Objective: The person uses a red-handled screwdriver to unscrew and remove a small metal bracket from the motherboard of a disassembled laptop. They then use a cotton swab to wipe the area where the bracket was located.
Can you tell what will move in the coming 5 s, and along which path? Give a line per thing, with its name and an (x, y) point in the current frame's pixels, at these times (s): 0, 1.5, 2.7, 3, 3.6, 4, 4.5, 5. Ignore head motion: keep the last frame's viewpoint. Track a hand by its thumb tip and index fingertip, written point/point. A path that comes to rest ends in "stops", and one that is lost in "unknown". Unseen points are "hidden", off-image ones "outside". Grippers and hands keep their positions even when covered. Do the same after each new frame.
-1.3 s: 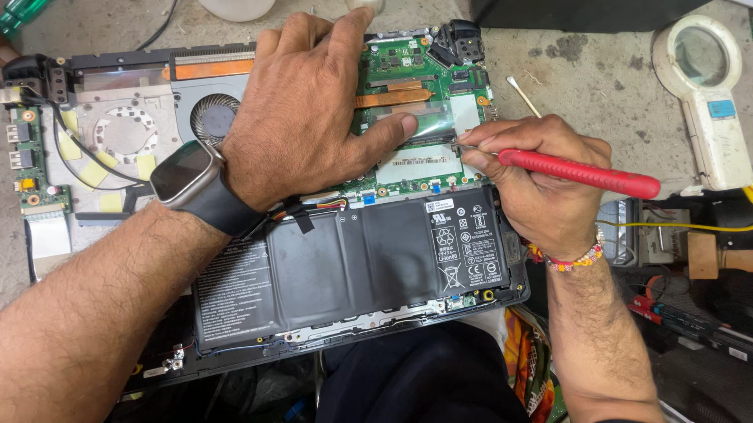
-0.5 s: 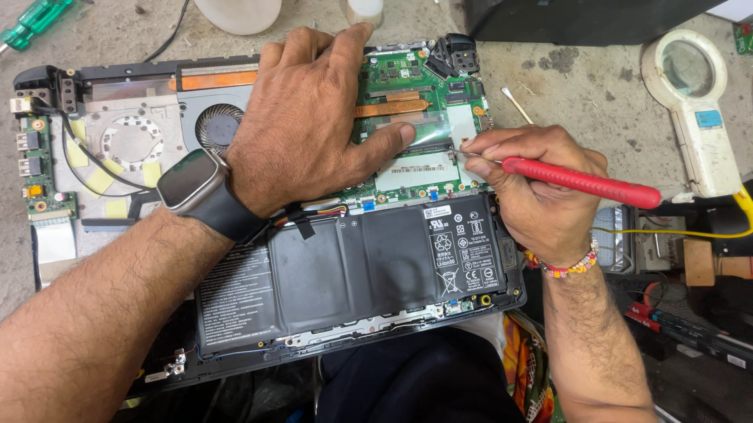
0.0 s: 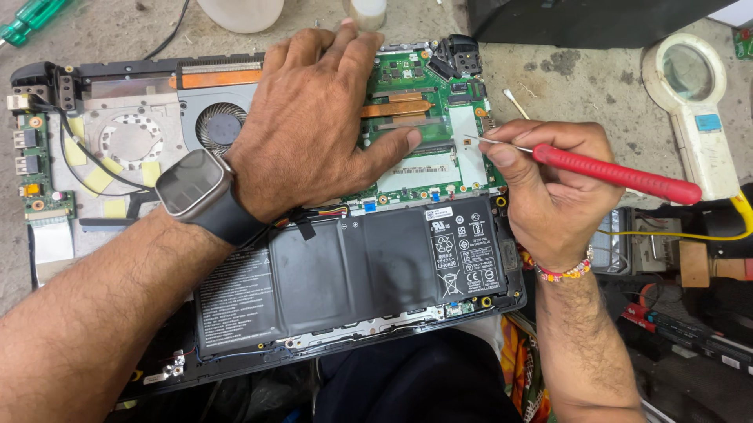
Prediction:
red-handled screwdriver: (588, 166) (632, 194) (545, 136) (507, 160) (530, 148) (535, 143) (530, 143) (523, 139)
left hand: (407, 141)/(364, 34) (430, 141)/(398, 48) (423, 136)/(387, 60) (422, 137)/(388, 57) (421, 135)/(384, 64) (418, 135)/(384, 63) (421, 136)/(387, 54) (422, 134)/(389, 50)
right hand: (497, 150)/(529, 138) (562, 186)/(575, 185) (454, 147)/(467, 139) (448, 160)/(459, 149) (447, 150)/(456, 142) stops

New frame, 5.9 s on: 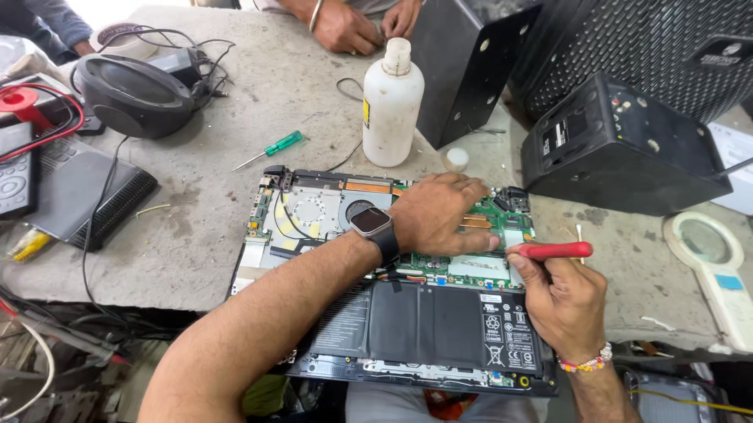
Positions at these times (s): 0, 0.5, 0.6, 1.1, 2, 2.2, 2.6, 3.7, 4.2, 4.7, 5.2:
red-handled screwdriver: (546, 250) (536, 245) (537, 242) (541, 251) (553, 253) (561, 253) (595, 257) (559, 258) (533, 273) (543, 263) (540, 258)
right hand: (514, 254)/(522, 246) (509, 254)/(517, 246) (510, 255)/(518, 248) (506, 253)/(515, 245) (512, 250)/(516, 238) (512, 242)/(516, 232) (529, 246)/(541, 247) (514, 251)/(523, 247) (514, 257)/(509, 250) (507, 251)/(514, 249) (504, 250)/(513, 248)

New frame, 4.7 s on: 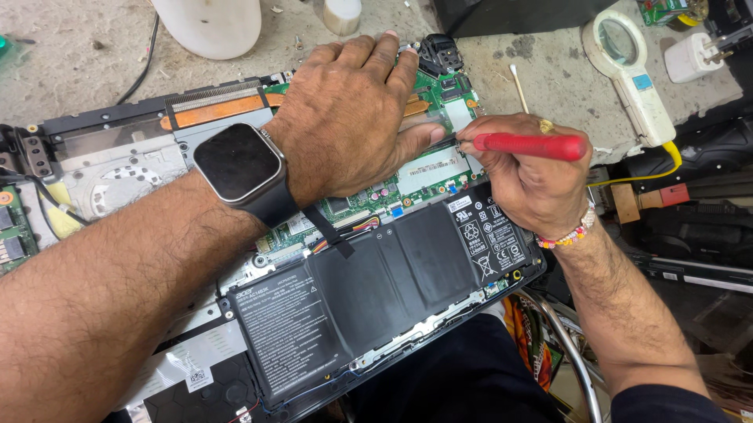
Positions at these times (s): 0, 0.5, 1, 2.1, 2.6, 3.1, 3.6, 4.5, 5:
red-handled screwdriver: (521, 145) (517, 139) (525, 131) (539, 119) (538, 124) (536, 126) (534, 123) (543, 118) (539, 125)

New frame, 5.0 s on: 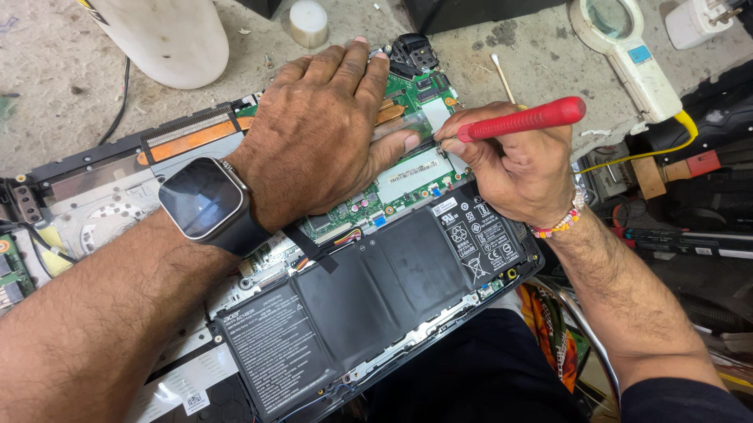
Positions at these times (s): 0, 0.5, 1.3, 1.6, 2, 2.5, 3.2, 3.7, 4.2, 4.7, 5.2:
red-handled screwdriver: (512, 122) (513, 118) (513, 119) (516, 120) (512, 125) (510, 127) (489, 119) (481, 116) (498, 119) (504, 116) (504, 120)
left hand: (415, 144)/(374, 57) (413, 141)/(371, 59) (411, 143)/(371, 59) (413, 142)/(373, 58) (411, 144)/(370, 59) (411, 145)/(371, 58) (401, 142)/(359, 59) (402, 139)/(356, 53) (406, 144)/(369, 63) (408, 143)/(368, 62) (409, 140)/(373, 56)
right hand: (444, 141)/(451, 132) (446, 142)/(453, 132) (442, 141)/(451, 133) (446, 137)/(457, 129) (445, 142)/(452, 132) (450, 144)/(455, 140) (440, 145)/(441, 125) (432, 140)/(433, 121) (438, 142)/(447, 135) (439, 138)/(449, 135) (439, 138)/(449, 127)

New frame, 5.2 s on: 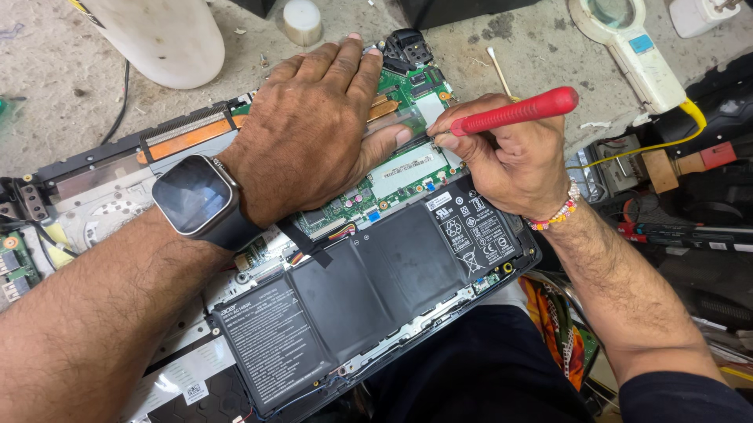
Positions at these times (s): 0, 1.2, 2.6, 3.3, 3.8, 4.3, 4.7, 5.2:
red-handled screwdriver: (505, 115) (506, 113) (456, 137) (463, 138) (476, 140) (606, 89) (617, 93) (627, 28)
right hand: (438, 135)/(448, 124) (441, 136)/(449, 128) (430, 138)/(443, 131) (438, 139)/(446, 132) (438, 138)/(442, 133) (481, 120)/(494, 114) (584, 132)/(593, 131) (586, 114)/(589, 102)

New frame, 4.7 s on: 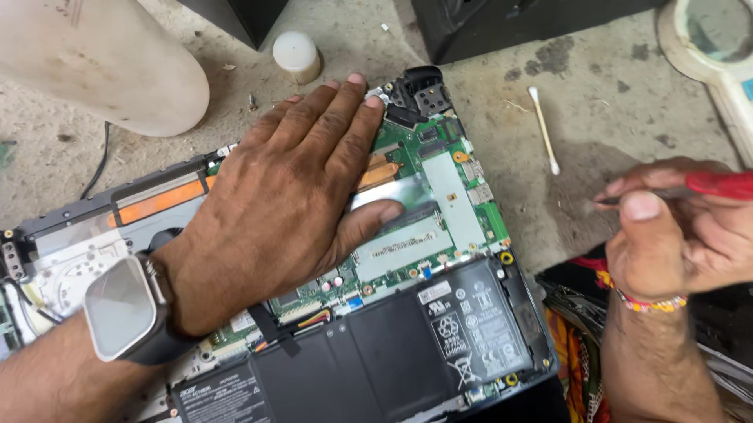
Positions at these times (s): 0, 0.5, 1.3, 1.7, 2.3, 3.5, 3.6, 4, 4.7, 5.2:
red-handled screwdriver: (700, 184) (734, 99) (542, 180) stops
cotton swab: (544, 130) (544, 130) (539, 106) (515, 191) (474, 237) (440, 246) (442, 243) (440, 247) (511, 198) (478, 212)
right hand: (646, 190)/(659, 187) (651, 168)/(659, 149) (555, 120)/(571, 115) (498, 213)/(494, 182) (444, 228)/(452, 224) (416, 241)/(420, 242) (410, 233)/(410, 234) (420, 247)/(429, 241) (489, 210)/(511, 186) (450, 214)/(473, 210)

